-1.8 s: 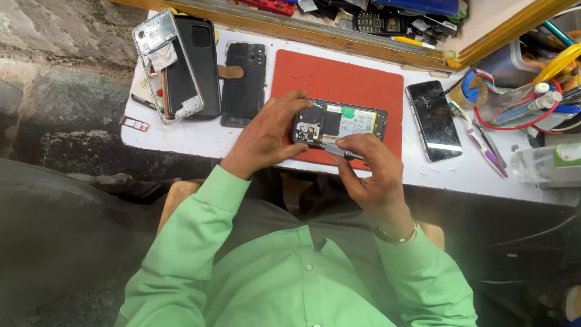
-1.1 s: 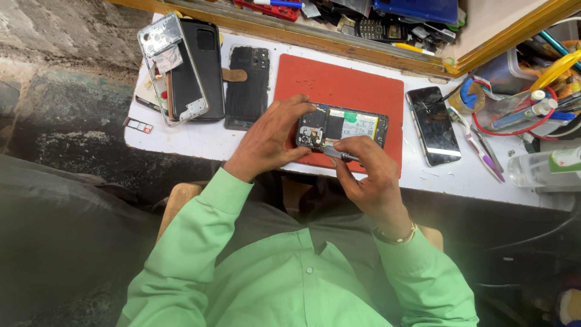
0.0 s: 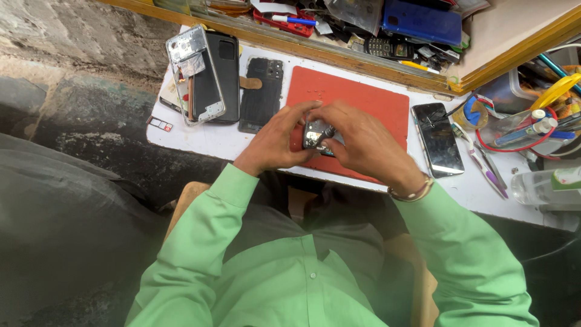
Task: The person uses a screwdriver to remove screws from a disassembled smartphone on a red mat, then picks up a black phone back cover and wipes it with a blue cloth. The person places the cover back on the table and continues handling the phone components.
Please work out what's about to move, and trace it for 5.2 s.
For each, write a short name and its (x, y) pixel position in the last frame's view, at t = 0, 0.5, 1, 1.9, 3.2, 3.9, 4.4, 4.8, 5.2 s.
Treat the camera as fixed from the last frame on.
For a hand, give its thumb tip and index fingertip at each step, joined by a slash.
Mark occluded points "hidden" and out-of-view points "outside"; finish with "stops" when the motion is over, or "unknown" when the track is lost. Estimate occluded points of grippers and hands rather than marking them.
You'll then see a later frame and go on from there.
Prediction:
grey precision screwdriver: (329, 134) (325, 134) (326, 133) (331, 144) (345, 168) (346, 165) (347, 164) (362, 156) (382, 149)
opened smartphone with exposed battery: (322, 135) (339, 138) stops
left hand: (315, 157)/(320, 102) (318, 144)/(305, 84) (313, 140)/(312, 90) (306, 90)/(301, 88) (303, 152)/(291, 149) (307, 149)/(294, 144) (310, 146)/(297, 141) (322, 150)/(309, 120) (310, 163)/(312, 112)
right hand: (320, 146)/(310, 118) (303, 143)/(315, 118) (315, 146)/(313, 118) (327, 151)/(324, 135) (348, 176)/(361, 169) (347, 174)/(361, 168) (344, 172)/(361, 169) (362, 164)/(378, 157) (379, 155)/(397, 145)

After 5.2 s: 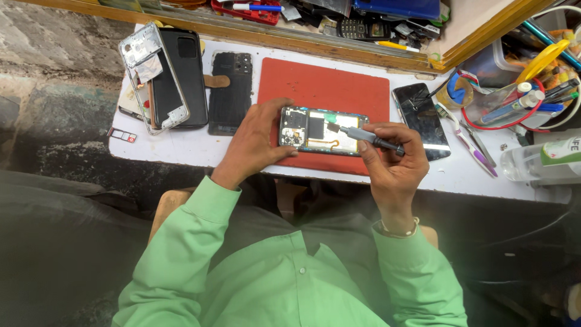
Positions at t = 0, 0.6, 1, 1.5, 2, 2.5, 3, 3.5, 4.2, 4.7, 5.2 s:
grey precision screwdriver: (365, 137) (335, 121) (334, 118) (308, 91) (305, 88) (308, 86) (356, 78) (378, 120) (407, 175) (388, 171) (338, 176)
left hand: (295, 157)/(291, 104) (300, 159)/(297, 107) (302, 159)/(299, 108) (299, 154)/(291, 96) (298, 156)/(287, 89) (299, 153)/(285, 84) (304, 138)/(292, 102) (295, 122)/(291, 102) (283, 75)/(278, 74) (258, 122)/(245, 116) (299, 167)/(284, 158)
right hand: (362, 144)/(380, 133) (334, 127)/(343, 116) (333, 124)/(342, 112) (306, 97)/(296, 82) (294, 101)/(292, 78) (300, 96)/(294, 78) (354, 81)/(364, 68) unknown

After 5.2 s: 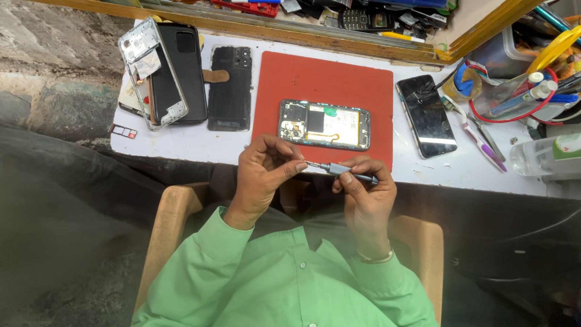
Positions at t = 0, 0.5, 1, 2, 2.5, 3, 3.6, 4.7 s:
grey precision screwdriver: (340, 171) (341, 168) (342, 162) (344, 140) (341, 138) (334, 124) (324, 107) (324, 106)
left hand: (301, 163)/(286, 154) (301, 160)/(288, 149) (304, 154)/(292, 145) (297, 152)/(295, 100) (299, 155)/(297, 100) (298, 151)/(296, 96) (299, 153)/(294, 93) (279, 116)/(288, 99)
right hand: (346, 177)/(355, 171) (342, 177)/(355, 170) (347, 170)/(357, 163) (342, 145)/(353, 132) (337, 142)/(347, 130) (325, 130)/(330, 117) (308, 115)/(308, 92) (310, 112)/(305, 93)

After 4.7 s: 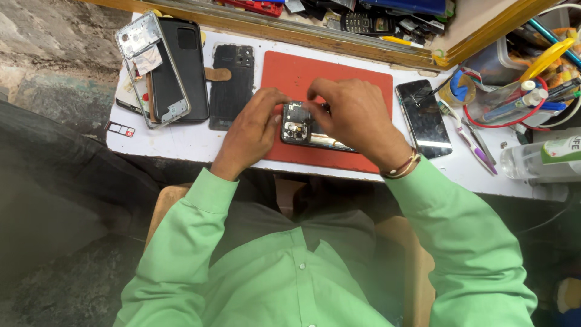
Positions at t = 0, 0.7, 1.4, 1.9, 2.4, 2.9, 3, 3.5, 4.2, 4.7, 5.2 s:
grey precision screwdriver: (324, 107) (322, 108) (321, 104) (330, 113) (348, 147) (334, 158) (334, 158) (334, 159) (337, 160) (394, 154) (414, 155)
left hand: (278, 116)/(287, 99) (300, 78)/(289, 73) (278, 71)/(270, 71) (259, 137)/(245, 129) (289, 150)/(276, 144) (295, 158)/(284, 153) (295, 158)/(284, 154) (295, 160)/(285, 156) (298, 154)/(286, 148) (289, 153)/(288, 100) (285, 153)/(284, 103)
right hand: (310, 113)/(306, 94) (310, 116)/(306, 87) (308, 117)/(307, 89) (319, 121)/(322, 98) (353, 151)/(363, 141) (340, 161)/(350, 152) (340, 162)/(349, 153) (338, 163)/(347, 154) (337, 169)/(350, 161) (393, 162)/(412, 153) (407, 159)/(428, 150)

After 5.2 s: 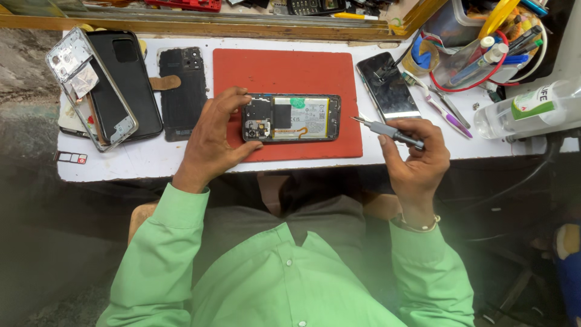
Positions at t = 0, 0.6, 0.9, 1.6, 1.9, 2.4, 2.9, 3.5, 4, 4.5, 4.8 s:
grey precision screwdriver: (387, 131) (372, 125) (369, 120) (365, 124) (365, 140) (359, 143) (359, 142) (358, 142) (355, 139) (352, 124) (343, 125)
left hand: (260, 149)/(247, 100) (261, 149)/(248, 101) (262, 150)/(248, 101) (262, 150)/(248, 100) (262, 150)/(248, 97) (263, 150)/(249, 96) (263, 150)/(249, 96) (263, 151)/(249, 97) (264, 150)/(250, 96) (265, 150)/(251, 98) (289, 144)/(270, 97)
right hand: (381, 136)/(400, 124) (367, 128)/(378, 117) (365, 124)/(376, 113) (364, 126)/(373, 116) (363, 142)/(371, 132) (356, 145)/(362, 135) (357, 144)/(362, 134) (356, 145)/(362, 135) (353, 143)/(357, 131) (339, 129)/(339, 112) (333, 129)/(332, 106)

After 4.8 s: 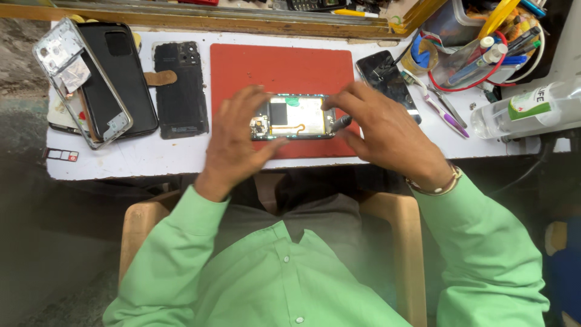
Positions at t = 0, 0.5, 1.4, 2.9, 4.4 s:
grey precision screwdriver: (342, 124) (347, 117) (345, 122) (342, 138) (335, 136)
left hand: (287, 143)/(268, 94) (321, 109)/(286, 42) (237, 72)/(235, 68) (282, 117)/(269, 107) (291, 127)/(274, 101)
right hand: (332, 127)/(331, 104) (327, 120)/(332, 102) (339, 130)/(334, 111) (348, 144)/(361, 137) (340, 141)/(352, 130)

